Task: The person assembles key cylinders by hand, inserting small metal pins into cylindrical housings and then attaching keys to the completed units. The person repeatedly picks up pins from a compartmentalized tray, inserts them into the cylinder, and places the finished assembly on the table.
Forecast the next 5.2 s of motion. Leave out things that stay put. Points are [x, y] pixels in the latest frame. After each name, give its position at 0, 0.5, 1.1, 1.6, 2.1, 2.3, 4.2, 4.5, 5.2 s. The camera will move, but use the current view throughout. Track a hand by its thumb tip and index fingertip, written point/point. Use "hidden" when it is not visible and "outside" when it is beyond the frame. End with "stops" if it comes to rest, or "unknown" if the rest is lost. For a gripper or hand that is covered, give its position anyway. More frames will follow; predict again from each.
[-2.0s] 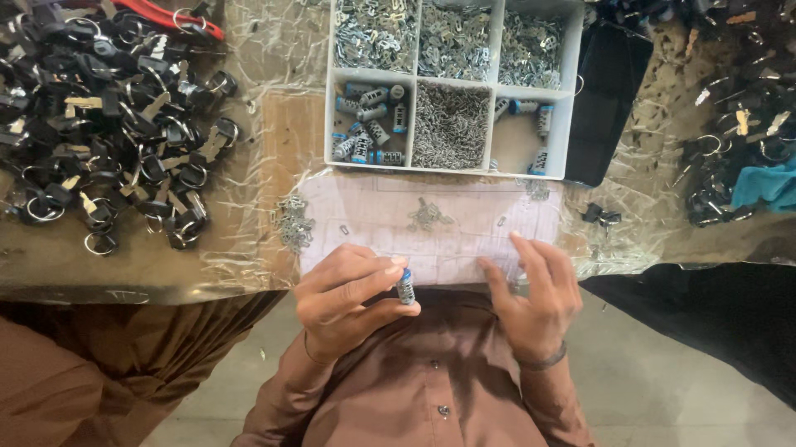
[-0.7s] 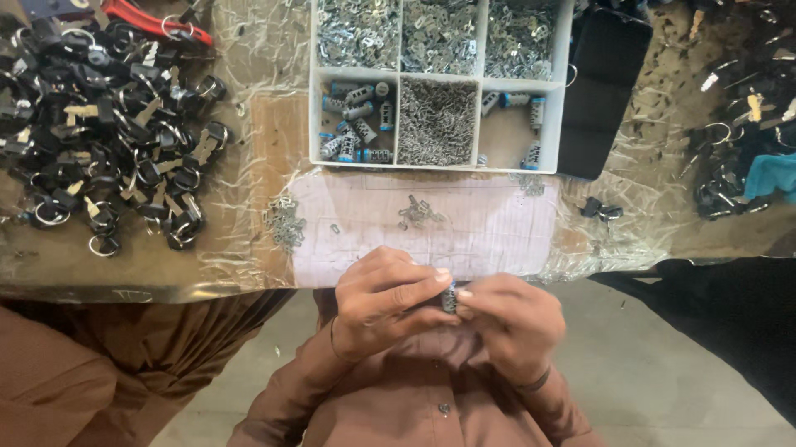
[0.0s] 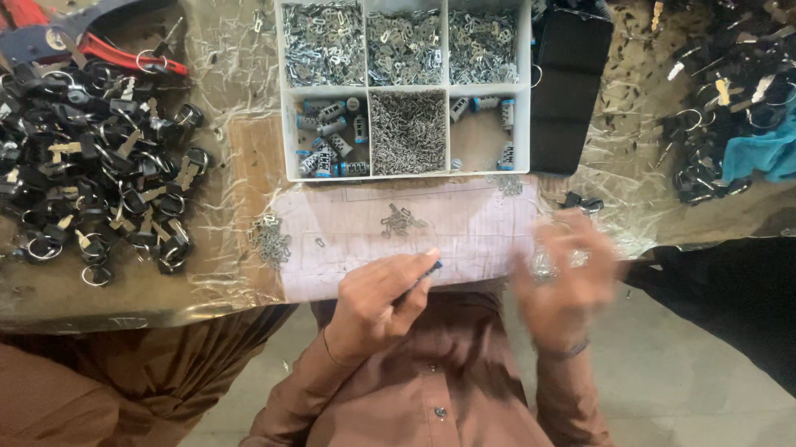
black-headed keys on a ring: [580, 202] [528, 268] [455, 265] [450, 284] hidden hidden hidden hidden hidden
black-headed keys on a ring: hidden hidden hidden hidden hidden hidden [613, 220] [543, 255] [504, 261]
left hand: [424, 280]/[432, 252] [431, 276]/[433, 256] [427, 281]/[428, 263] [409, 286]/[412, 265] [329, 246]/[308, 224] [339, 234]/[300, 202] [592, 432]/[635, 404] outside outside
right hand: [515, 246]/[538, 225] [531, 263]/[538, 256] [454, 272]/[453, 266] [448, 281]/[448, 273] [575, 220]/[593, 172] [523, 221]/[529, 181] [647, 210]/[646, 204] [569, 266]/[563, 236] [519, 279]/[533, 264]

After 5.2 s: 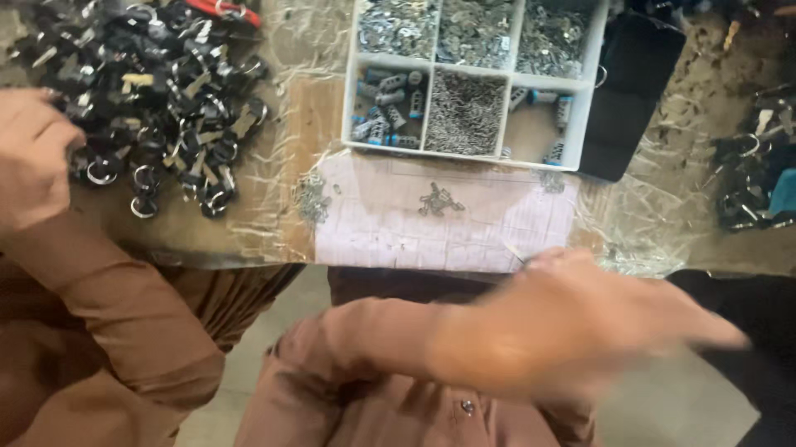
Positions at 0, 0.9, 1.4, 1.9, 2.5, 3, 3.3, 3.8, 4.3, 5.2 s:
black-headed keys on a ring: [525, 262] [494, 214] [514, 220] stops
silver lock cylinder with blue cap: hidden hidden hidden hidden hidden hidden [426, 115] [463, 143] [466, 138] [471, 127]
right hand: [538, 281]/[555, 267] [495, 238]/[496, 228] outside/[599, 413] [604, 427]/[593, 344] [663, 356]/[548, 296] outside/[501, 418] [463, 177]/[491, 127] [479, 157]/[476, 127] [485, 108]/[487, 94] [477, 136]/[480, 124]

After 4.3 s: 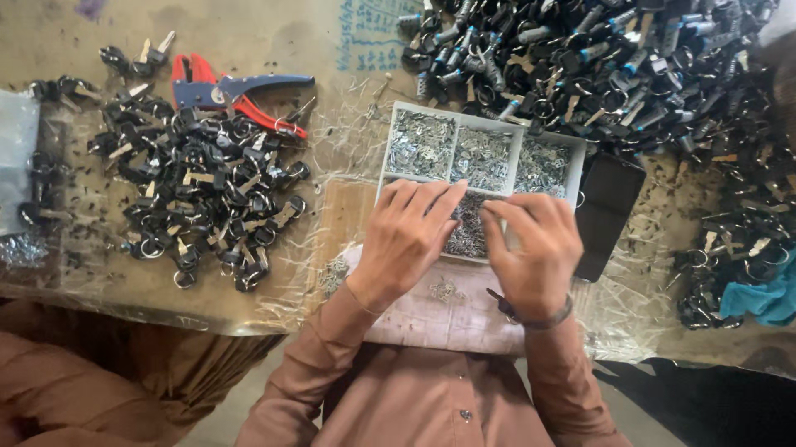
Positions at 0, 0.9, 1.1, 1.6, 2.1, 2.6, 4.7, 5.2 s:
silver lock cylinder with blue cap: [468, 241] [473, 234] [471, 232] [463, 223] [463, 228] [466, 231] [459, 220] [453, 222]
left hand: [454, 225]/[463, 185] [460, 243]/[475, 220] [463, 246]/[474, 221] [460, 241]/[460, 207] [456, 241]/[461, 210] [455, 242]/[470, 215] [462, 233]/[460, 203] [460, 237]/[454, 206]
right hand: [484, 215]/[486, 205] [476, 236]/[480, 227] [477, 232]/[482, 224] [475, 215]/[480, 204] [475, 235]/[475, 227] [470, 237]/[476, 225] unknown

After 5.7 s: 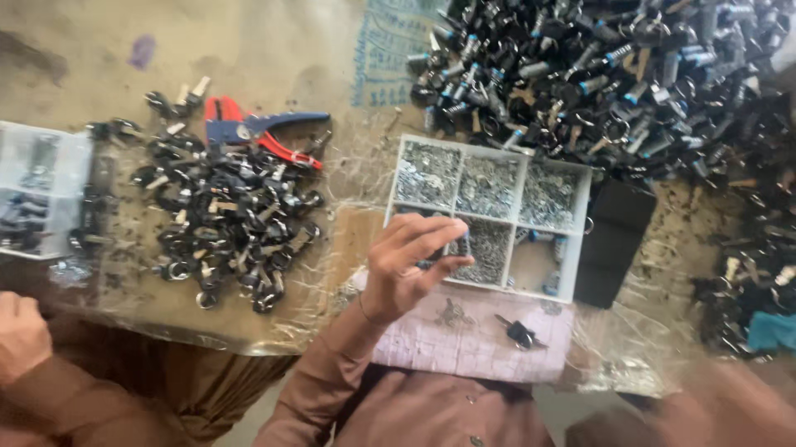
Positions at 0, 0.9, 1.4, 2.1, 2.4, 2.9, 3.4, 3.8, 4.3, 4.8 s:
silver lock cylinder with blue cap: [461, 246] [467, 249] [467, 250] [476, 251] [475, 251] [472, 252] [474, 255] [472, 260] [464, 252] [467, 255]
left hand: [465, 257]/[458, 227] [467, 262]/[467, 230] [471, 262]/[465, 232] [467, 268]/[478, 240] [464, 267]/[474, 239] [466, 269]/[474, 240] [463, 270]/[475, 243] [466, 272]/[474, 246] [461, 266]/[460, 237] [465, 268]/[463, 238]

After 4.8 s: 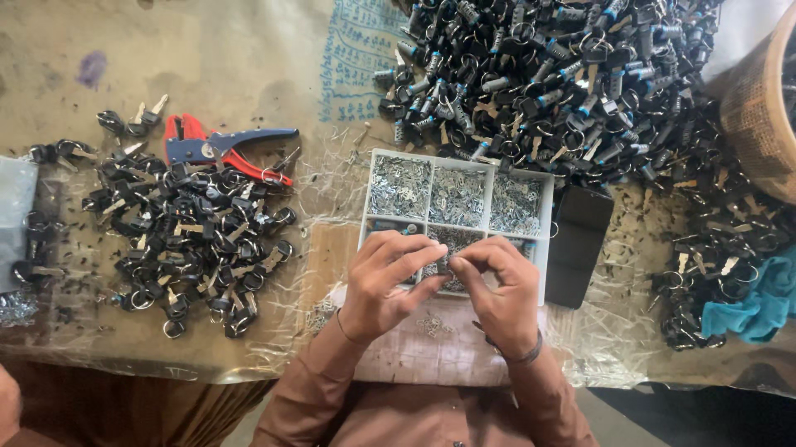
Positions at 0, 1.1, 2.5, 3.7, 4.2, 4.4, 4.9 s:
left hand: [443, 276]/[439, 248] [441, 278]/[447, 253] [448, 278]/[449, 253] [446, 279]/[452, 256] [444, 280]/[448, 254] [445, 279]/[444, 252] [447, 291]/[435, 265]
right hand: [457, 260]/[460, 257] [458, 266]/[470, 241] [460, 268]/[467, 257] [456, 266]/[464, 247] [452, 281]/[461, 256] [463, 265]/[474, 250] [504, 326]/[504, 305]

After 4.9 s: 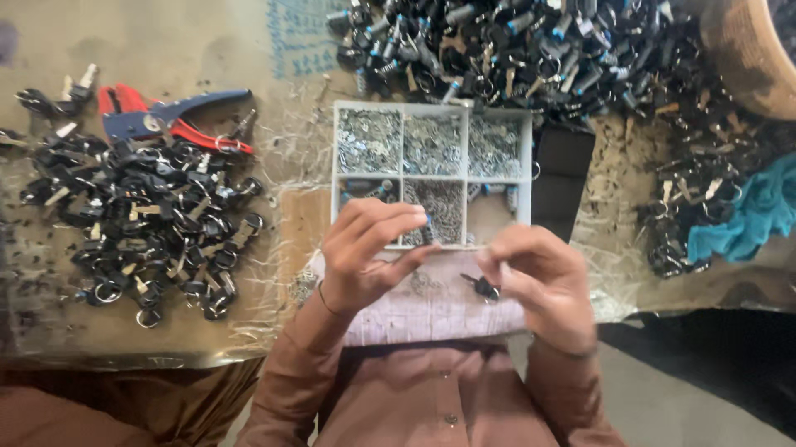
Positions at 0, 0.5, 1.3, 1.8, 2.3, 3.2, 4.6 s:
silver lock cylinder with blue cap: [428, 231] [470, 352] [430, 351] [441, 355] [443, 361] [340, 344] [414, 353]
left hand: [434, 244]/[419, 218] [468, 370]/[463, 351] [436, 364]/[423, 338] [445, 369]/[435, 339] [441, 371]/[439, 342] [359, 358]/[332, 337] [422, 368]/[403, 339]
right hand: [496, 272]/[493, 251] [474, 362]/[474, 334] [460, 362]/[464, 355] [469, 348]/[472, 345] [452, 356]/[458, 351] [365, 335]/[358, 285] [439, 336]/[434, 330]

